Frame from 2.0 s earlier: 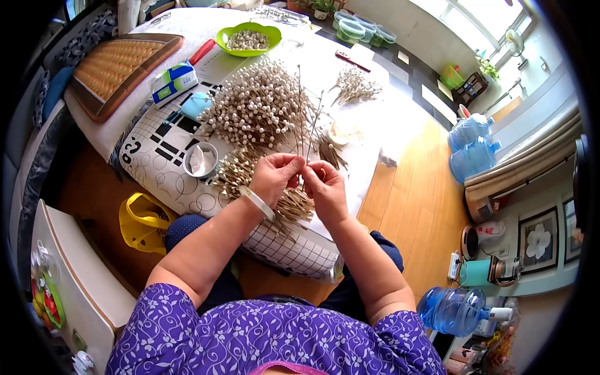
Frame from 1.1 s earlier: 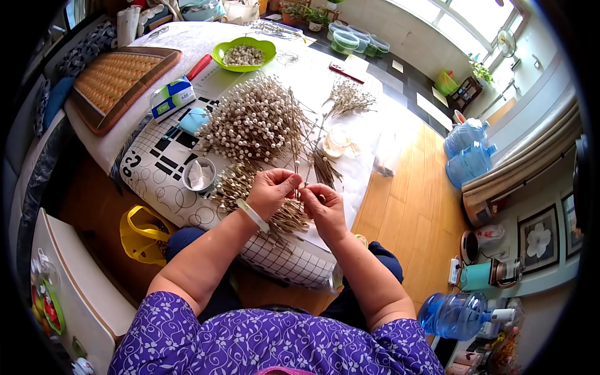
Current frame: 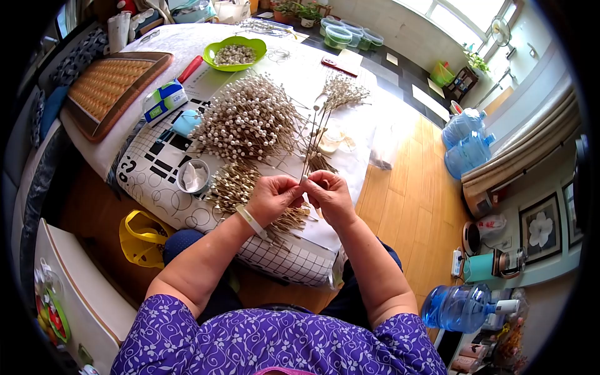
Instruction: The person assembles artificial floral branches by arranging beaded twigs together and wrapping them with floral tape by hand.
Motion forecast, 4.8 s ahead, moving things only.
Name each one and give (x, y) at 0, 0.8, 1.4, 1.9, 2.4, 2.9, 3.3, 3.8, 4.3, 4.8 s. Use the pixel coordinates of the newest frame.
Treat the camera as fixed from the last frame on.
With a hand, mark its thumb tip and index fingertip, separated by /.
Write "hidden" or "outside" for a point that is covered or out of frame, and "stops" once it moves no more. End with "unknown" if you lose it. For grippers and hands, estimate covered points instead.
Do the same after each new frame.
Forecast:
branch of white-beaded twigs: (310, 147) (308, 149) (309, 148) (300, 137) (292, 129) (279, 125) (287, 130) (288, 131) (288, 131) (285, 126)
strip of tan floral tape: hidden hidden hidden hidden hidden (337, 132) (323, 216) hidden hidden hidden
left hand: (302, 187)/(304, 192) (301, 189)/(304, 198) (301, 192)/(303, 195) (291, 180)/(292, 181) (285, 172)/(286, 174) (278, 166)/(281, 169) (283, 170)/(285, 171) (285, 169)/(288, 171) stops
right hand: (306, 181)/(306, 184) (305, 186)/(305, 186) (305, 181)/(306, 181) (349, 147)/(353, 145) (350, 123)/(348, 126) (352, 126)/(350, 128) (312, 181)/(310, 179) (309, 180)/(309, 180) (309, 182)/(309, 181) (295, 186)/(297, 188)

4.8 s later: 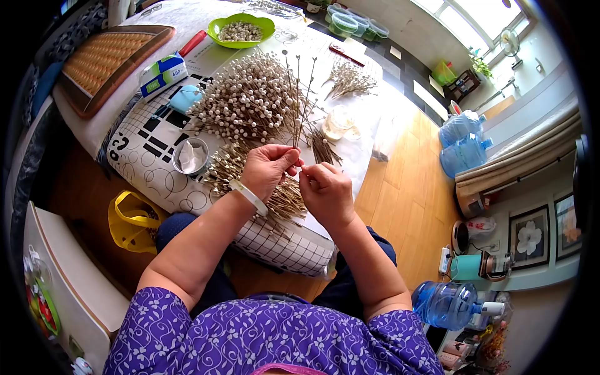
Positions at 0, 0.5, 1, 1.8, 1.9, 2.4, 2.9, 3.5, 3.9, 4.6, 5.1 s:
branch of white-beaded twigs: (298, 108) (310, 112) (325, 133) (330, 137) (332, 135) (342, 144) (345, 144) (342, 143) (334, 139) (339, 142) (331, 134)
left hand: (297, 150)/(300, 153) (299, 150)/(301, 152) (310, 169)/(312, 172) (309, 177)/(312, 181) (309, 177)/(311, 182) (308, 171)/(312, 179) (309, 173)/(315, 180) (307, 174)/(310, 175) (306, 173)/(308, 178) (315, 176)/(321, 177) (306, 167)/(311, 169)
right hand: (305, 173)/(307, 175) (296, 175)/(304, 172) (323, 150)/(320, 150) (315, 156)/(315, 161) (315, 157)/(316, 160) (320, 160)/(318, 160) (318, 165)/(318, 164) (316, 163)/(316, 162) (317, 174)/(315, 155) (314, 177)/(337, 139) (320, 173)/(317, 176)

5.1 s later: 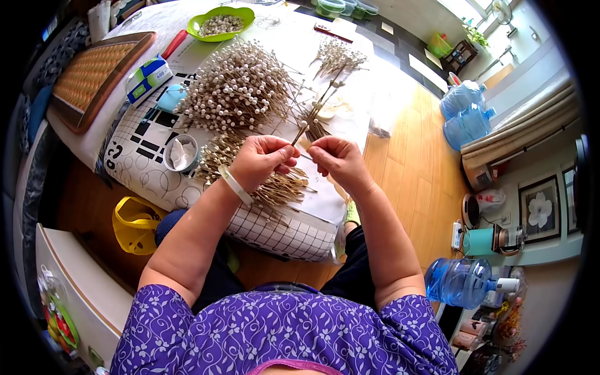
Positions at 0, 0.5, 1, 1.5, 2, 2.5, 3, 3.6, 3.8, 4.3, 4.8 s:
branch of white-beaded twigs: (315, 112) (325, 115) (328, 114) (330, 112) (329, 109) (339, 113) (333, 110) (323, 111) (330, 114) stops
strip of tan floral tape: (337, 187) (334, 186) (298, 141) (299, 138) (299, 136) (306, 141) (317, 163) (328, 188) stops
left hand: (292, 149)/(298, 151) (296, 153)/(302, 156) (296, 151)/(298, 154) (294, 150)/(297, 137) (296, 150)/(297, 134) (296, 149)/(302, 139) (296, 146)/(297, 132) (296, 153)/(299, 155) (295, 152)/(297, 153) (294, 152)/(299, 160) (295, 153)/(300, 160)
right hand: (308, 154)/(307, 157) (307, 149)/(303, 147) (304, 148)/(301, 151) (305, 144)/(301, 146) (306, 142)/(301, 143) (315, 138)/(306, 142) (305, 143)/(301, 142) (303, 144)/(299, 146) (303, 145)/(297, 146) (305, 149)/(301, 151) (305, 147)/(302, 152)

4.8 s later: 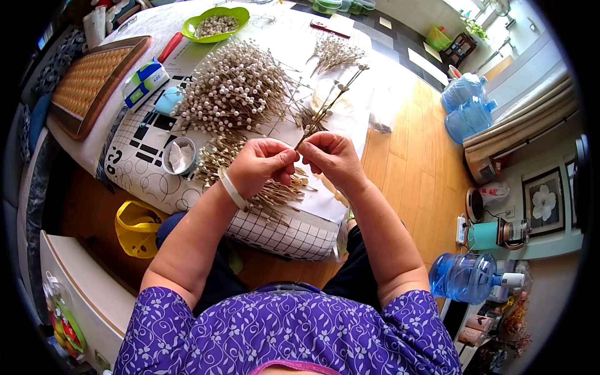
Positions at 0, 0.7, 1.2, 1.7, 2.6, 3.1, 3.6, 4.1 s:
branch of white-beaded twigs: (324, 111) (325, 109) (320, 106) (316, 118) (289, 112) (287, 110) (280, 109) (291, 106)
left hand: (292, 152)/(297, 159) (296, 156)/(300, 165) (298, 159)/(295, 164) (301, 159)/(299, 158) (293, 149)/(292, 147) (289, 150)/(287, 150) (290, 146)/(293, 150) (288, 144)/(292, 142)
right hand: (302, 146)/(299, 151) (302, 147)/(301, 153) (303, 150)/(298, 154) (302, 153)/(300, 157) (288, 162)/(292, 162) (286, 161)/(291, 162) (286, 163)/(289, 162) (290, 155)/(294, 159)

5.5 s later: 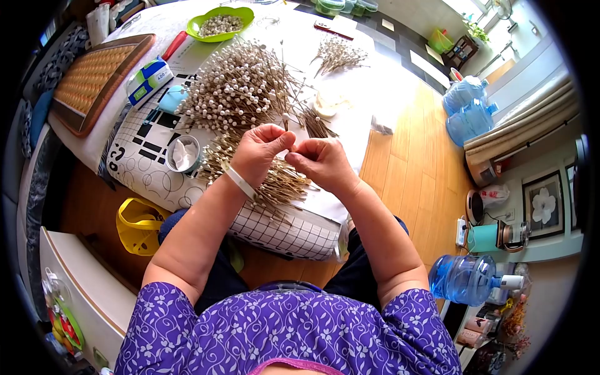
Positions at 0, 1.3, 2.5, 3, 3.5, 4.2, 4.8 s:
branch of white-beaded twigs: (286, 103) (289, 101) (321, 109) (321, 109) (315, 107) (310, 132) (348, 149)
strip of tan floral tape: hidden hidden (322, 186) (320, 187) (324, 191) (316, 203) (319, 212)
left hand: (289, 136)/(289, 139) (287, 135)/(295, 139) (302, 156)/(306, 161) (299, 153)/(304, 157) (292, 159)/(302, 161) (291, 178)/(296, 176) (315, 204)/(320, 201)
right hand: (291, 157)/(295, 160) (295, 152)/(297, 153) (307, 142)/(308, 148) (306, 140)/(302, 146) (303, 144)/(299, 149) (292, 117)/(293, 117) (304, 102)/(299, 101)

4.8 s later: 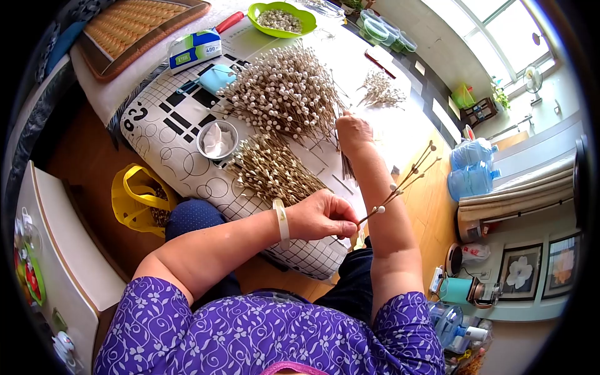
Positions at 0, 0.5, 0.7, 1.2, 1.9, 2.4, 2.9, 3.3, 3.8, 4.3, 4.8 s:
branch of white-beaded twigs: (396, 192) (400, 225) (397, 265) (396, 277) (394, 280) (395, 278) (394, 283) (393, 277) stops
single twig with white beads: (341, 111) (406, 132) (376, 194) (344, 203) hidden hidden (349, 203) stops
single twig with small white buds: hidden hidden hidden hidden hidden (295, 186) (354, 168) (351, 186) (351, 187) (348, 189) (354, 189)
left hand: (354, 232)/(357, 231) (353, 255)/(357, 252) (351, 282)/(353, 282) (349, 293)/(349, 293) (348, 296)/(346, 295) (348, 294)/(347, 294) (346, 295)/(346, 294) (347, 292)/(348, 290) stops
right hand: (349, 129)/(344, 126) (408, 109)/(404, 107) (378, 148)/(373, 150) (331, 179)/(334, 176) (299, 198)/(305, 197) (305, 196)/(306, 190) (364, 192)/(366, 192) (356, 203)/(356, 207) (353, 206)/(352, 210) (348, 209)/(350, 213) (356, 207)/(354, 211)

